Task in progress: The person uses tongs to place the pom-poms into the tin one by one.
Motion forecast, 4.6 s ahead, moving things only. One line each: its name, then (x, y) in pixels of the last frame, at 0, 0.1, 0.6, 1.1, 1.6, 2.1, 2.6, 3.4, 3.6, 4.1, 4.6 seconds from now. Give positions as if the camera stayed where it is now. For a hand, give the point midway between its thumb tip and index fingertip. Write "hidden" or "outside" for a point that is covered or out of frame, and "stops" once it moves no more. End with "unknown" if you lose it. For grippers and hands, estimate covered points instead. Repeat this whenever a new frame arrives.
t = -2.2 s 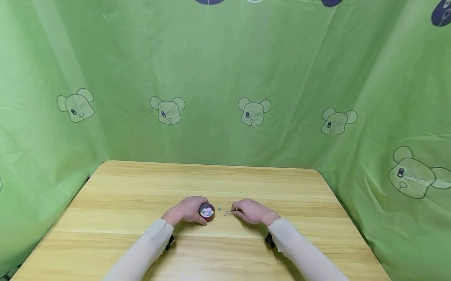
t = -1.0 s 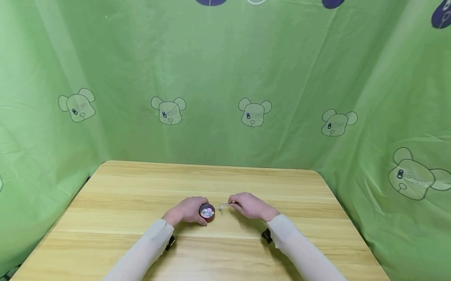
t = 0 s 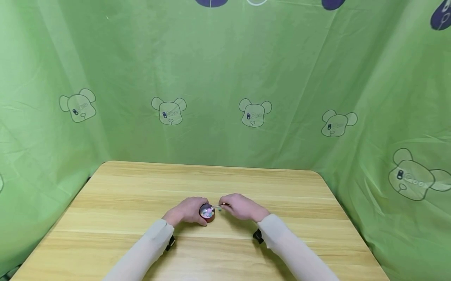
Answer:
small metal tongs: (219, 206) (218, 206) (217, 207) (219, 207) (224, 204) (232, 204) (228, 206) stops
right hand: (231, 206) (231, 206) (230, 207) (231, 207) (236, 205) (243, 204) (242, 206) stops

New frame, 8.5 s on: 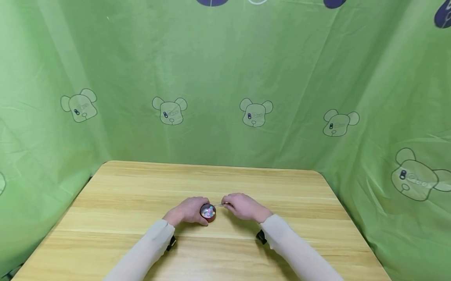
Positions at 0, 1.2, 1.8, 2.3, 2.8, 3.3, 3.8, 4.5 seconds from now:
small metal tongs: (221, 205) (222, 208) (233, 204) (248, 201) (253, 203) (253, 204) (249, 204) hidden
right hand: (234, 205) (234, 207) (245, 204) (258, 202) (265, 204) (265, 206) (262, 206) unknown

